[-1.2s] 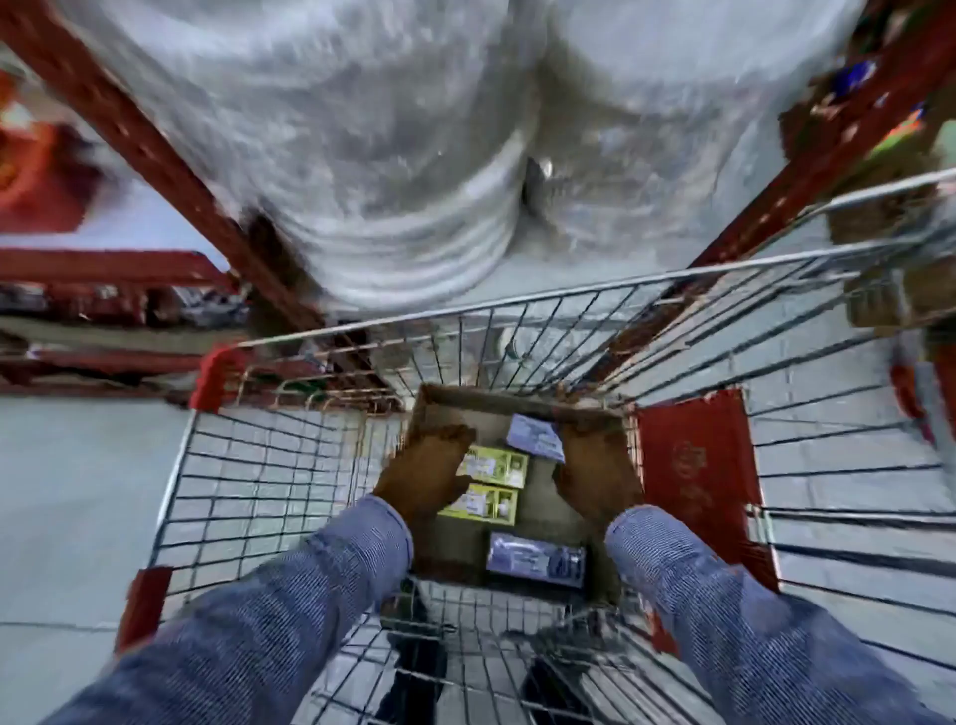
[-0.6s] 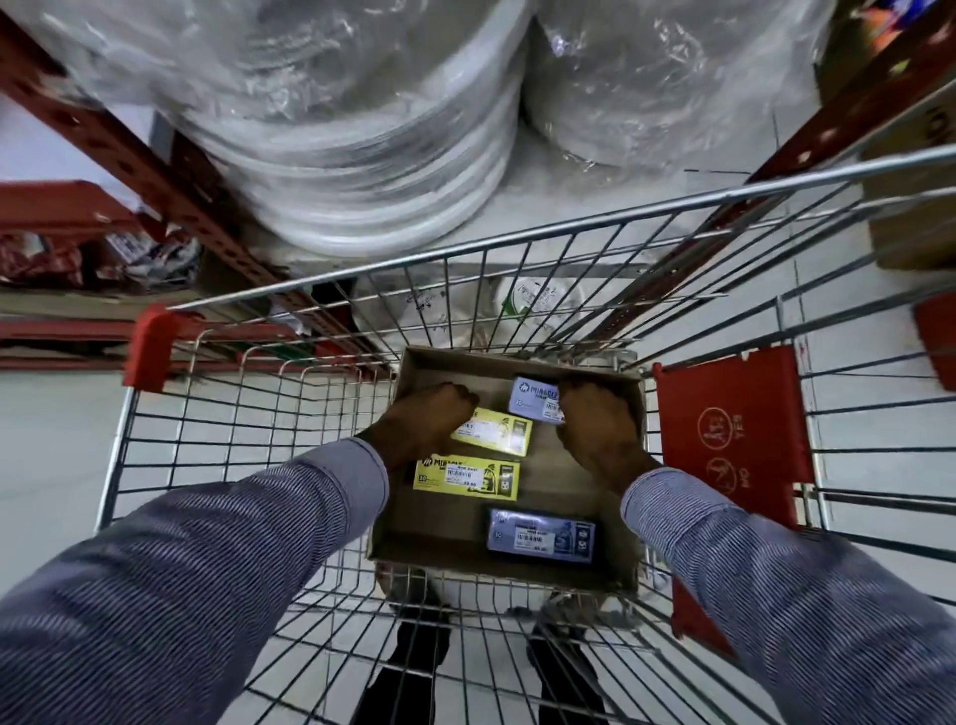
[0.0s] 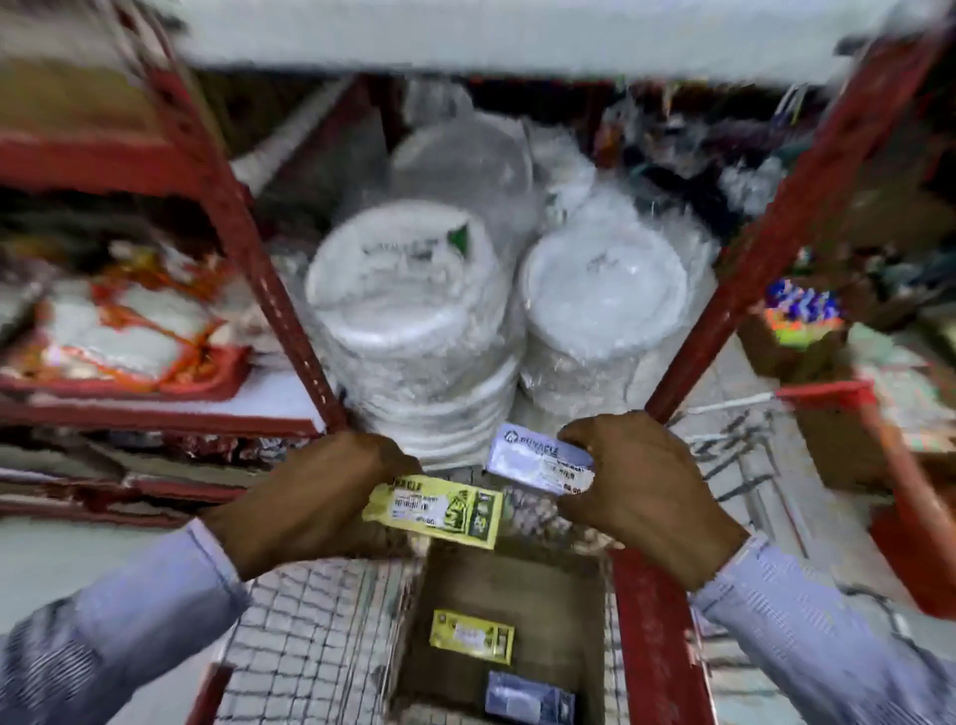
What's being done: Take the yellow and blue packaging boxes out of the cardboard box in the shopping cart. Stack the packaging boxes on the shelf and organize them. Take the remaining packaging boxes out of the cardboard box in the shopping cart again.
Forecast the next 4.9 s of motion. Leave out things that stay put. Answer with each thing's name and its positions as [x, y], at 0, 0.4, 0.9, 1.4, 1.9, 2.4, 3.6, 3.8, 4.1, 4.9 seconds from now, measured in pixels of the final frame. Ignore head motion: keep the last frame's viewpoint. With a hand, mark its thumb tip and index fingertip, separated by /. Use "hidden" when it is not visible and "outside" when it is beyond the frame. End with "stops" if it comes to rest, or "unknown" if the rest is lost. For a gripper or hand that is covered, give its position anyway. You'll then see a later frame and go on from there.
yellow packaging box: [435, 508] [335, 212] outside outside outside outside hidden hidden hidden hidden
blue packaging box: [542, 462] outside outside outside outside outside hidden hidden hidden hidden
yellow packaging box: [472, 637] [472, 637] [472, 637] [472, 637] [472, 637] [472, 637] [472, 637] [472, 637] [485, 639] [455, 518]
blue packaging box: [529, 700] [529, 700] [529, 700] [529, 700] [529, 700] [529, 700] [529, 700] [529, 700] [517, 694] [534, 572]
left hand: [412, 538]/[421, 485] [230, 284]/[319, 157] outside outside outside outside [468, 646]/[469, 581] [469, 655]/[477, 599] [460, 648]/[480, 609] [456, 546]/[455, 501]
right hand: [563, 495]/[578, 471] [727, 107]/[738, 16] outside outside outside outside [553, 627]/[560, 565] [543, 674]/[540, 630] [528, 705]/[526, 687] [541, 615]/[544, 562]

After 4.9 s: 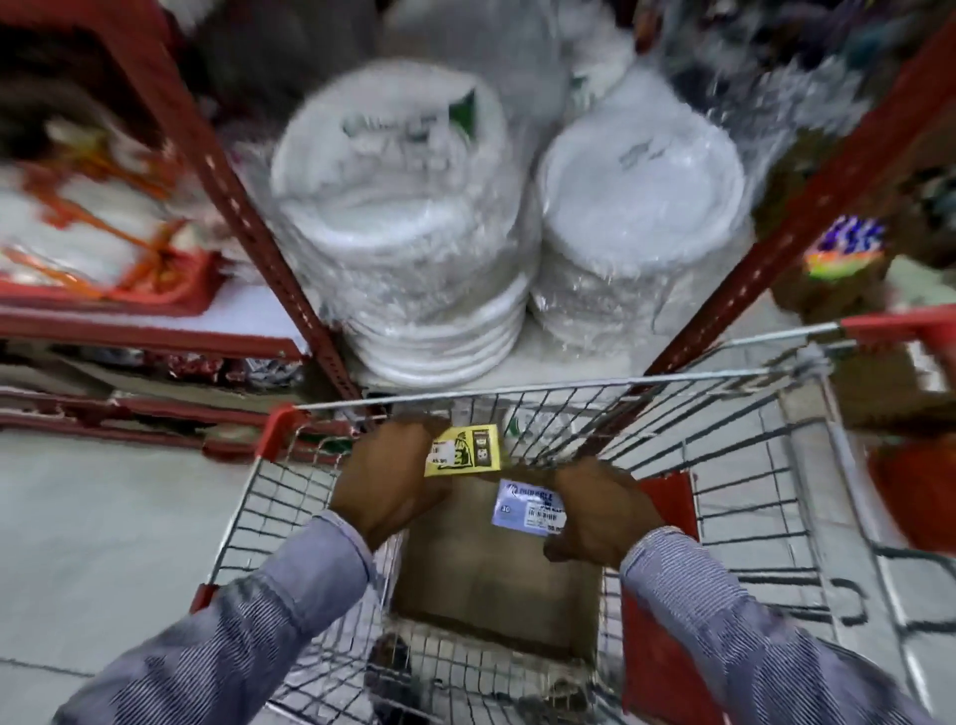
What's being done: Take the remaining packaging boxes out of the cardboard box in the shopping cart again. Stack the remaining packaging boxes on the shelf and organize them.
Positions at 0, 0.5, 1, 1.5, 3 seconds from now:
blue packaging box: [538, 510] outside hidden hidden hidden
left hand: [454, 482]/[453, 433] outside unknown
right hand: [543, 554]/[549, 499] [706, 153]/outside unknown

